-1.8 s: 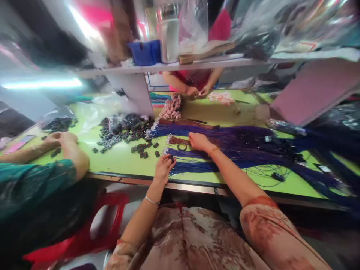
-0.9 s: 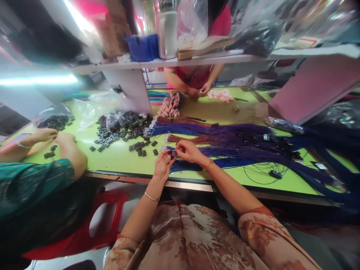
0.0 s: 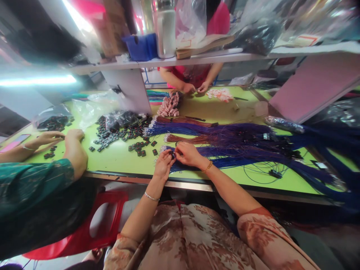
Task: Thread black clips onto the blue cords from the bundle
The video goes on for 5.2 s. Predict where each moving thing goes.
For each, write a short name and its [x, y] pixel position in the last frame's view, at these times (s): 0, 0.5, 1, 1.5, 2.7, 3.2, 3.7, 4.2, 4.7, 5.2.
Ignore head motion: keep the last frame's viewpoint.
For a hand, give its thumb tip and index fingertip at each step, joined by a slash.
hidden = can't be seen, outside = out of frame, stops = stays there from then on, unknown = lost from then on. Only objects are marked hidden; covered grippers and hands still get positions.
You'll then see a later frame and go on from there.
black plastic clip: [173, 154] [173, 154] [208, 126] hidden hidden hidden hidden hidden hidden hidden
thin brown cord: [219, 152] [219, 152] [238, 139] hidden hidden hidden hidden hidden hidden hidden
thin blue cord: [219, 160] [219, 161] [240, 148] hidden hidden hidden hidden hidden hidden hidden
left hand: [172, 155]/[171, 151] [173, 155]/[170, 151] [169, 153]/[167, 150] [163, 152]/[162, 148] [155, 153]/[156, 150] [157, 155]/[156, 150] [153, 153]/[152, 149] [150, 153]/[147, 150] [153, 157]/[153, 153] [154, 157]/[154, 152]
right hand: [176, 154]/[177, 154] [176, 154]/[176, 155] [209, 127]/[209, 124] [231, 131]/[236, 125] [179, 158]/[179, 158] [164, 160]/[164, 159] [165, 164]/[163, 160] [168, 161]/[168, 158] [165, 155]/[164, 157] [162, 158]/[162, 160]

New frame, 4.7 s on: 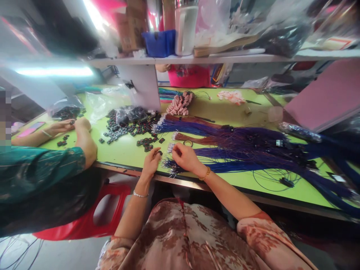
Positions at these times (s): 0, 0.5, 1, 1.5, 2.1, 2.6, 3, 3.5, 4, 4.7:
black plastic clip: [160, 152] [165, 153] [169, 153] [171, 155] [171, 157] [170, 157] [172, 157] [173, 156] stops
left hand: [161, 153]/[161, 149] [163, 153]/[163, 148] [168, 153]/[166, 148] [172, 155]/[170, 151] [172, 156]/[170, 153] [171, 155]/[170, 152] [172, 155]/[172, 152] [173, 155]/[173, 151] stops
right hand: [174, 152]/[173, 153] [171, 154]/[171, 156] [173, 155]/[175, 157] [174, 157]/[174, 159] [183, 148]/[181, 152] [192, 150]/[191, 149] [187, 148]/[186, 150] [179, 151]/[178, 153] [180, 155]/[181, 157] [180, 156]/[181, 158]

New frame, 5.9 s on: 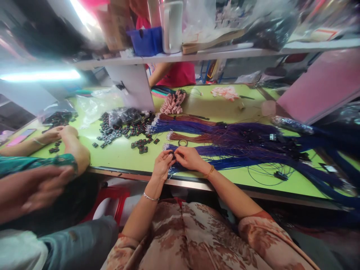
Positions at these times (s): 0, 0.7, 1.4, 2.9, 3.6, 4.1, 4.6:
black plastic clip: [173, 155] [172, 156] [172, 156] [175, 156] [176, 157] [251, 122] hidden
thin blue cord: [219, 160] [205, 161] [204, 160] [221, 161] [221, 161] [271, 145] hidden
thin dark violet cord: [219, 154] [206, 155] [201, 154] [221, 156] [221, 156] [271, 142] hidden
thin brown cord: hidden [214, 140] [216, 139] [221, 151] [221, 152] [270, 139] hidden
left hand: [174, 154]/[171, 151] [172, 155]/[171, 153] [173, 155]/[171, 153] [174, 154]/[174, 151] [176, 154]/[174, 152] [171, 153]/[170, 151] [165, 151]/[167, 149]
right hand: [176, 154]/[177, 156] [189, 139]/[190, 138] [180, 137]/[180, 138] [179, 155]/[179, 156] [178, 156]/[178, 156] [249, 123]/[250, 122] [237, 135]/[240, 131]

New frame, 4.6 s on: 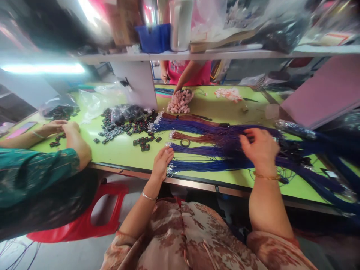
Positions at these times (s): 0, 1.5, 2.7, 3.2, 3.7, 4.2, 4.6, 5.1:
black plastic clip: hidden [145, 153] [162, 154] [163, 155] [165, 156] [167, 158] stops
thin blue cord: hidden [214, 162] [213, 161] [213, 161] [214, 161] [217, 162] [207, 163] [204, 163]
left hand: [167, 150]/[169, 148] [147, 153]/[146, 150] [161, 154]/[162, 149] [163, 155]/[163, 150] [166, 155]/[164, 151] [169, 158]/[167, 155] stops
right hand: [239, 136]/[243, 132] [174, 154]/[174, 153] [169, 155]/[170, 158] [169, 157]/[170, 159] [170, 158]/[170, 160] [178, 151]/[177, 153] [191, 148]/[191, 150] [186, 147]/[186, 148]

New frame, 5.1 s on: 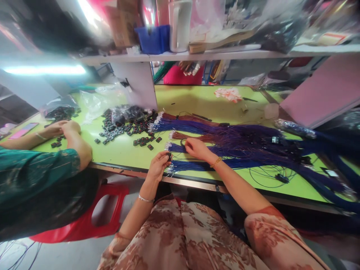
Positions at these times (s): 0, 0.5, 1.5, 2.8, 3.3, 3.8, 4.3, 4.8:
thin blue cord: [205, 163] [218, 161] [219, 162] [209, 162] [210, 162] [207, 162] [220, 162] [220, 162]
thin dark violet cord: [219, 151] [218, 153] [219, 155] [209, 156] [209, 156] [215, 156] [220, 156] [220, 156]
thin brown cord: hidden hidden hidden [217, 141] [218, 140] [216, 140] [220, 150] [220, 152]
right hand: [187, 147]/[187, 148] [177, 155]/[179, 156] [178, 158]/[179, 159] [194, 138]/[193, 138] [195, 137]/[195, 138] [178, 138]/[178, 140] [181, 154]/[182, 155] [181, 155]/[181, 156]

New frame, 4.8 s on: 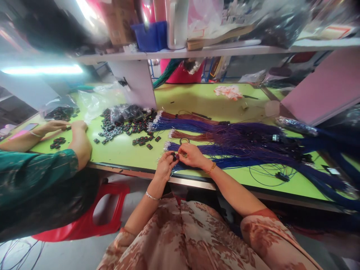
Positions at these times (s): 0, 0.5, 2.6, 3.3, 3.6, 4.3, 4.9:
black plastic clip: [149, 146] [149, 146] [149, 146] [149, 155] [145, 155] [164, 157] [165, 158]
right hand: [180, 155]/[180, 155] [179, 156]/[179, 157] [171, 155]/[171, 156] [167, 154]/[169, 154] [169, 155]/[171, 158] [169, 158]/[173, 162] [170, 159]/[172, 163]

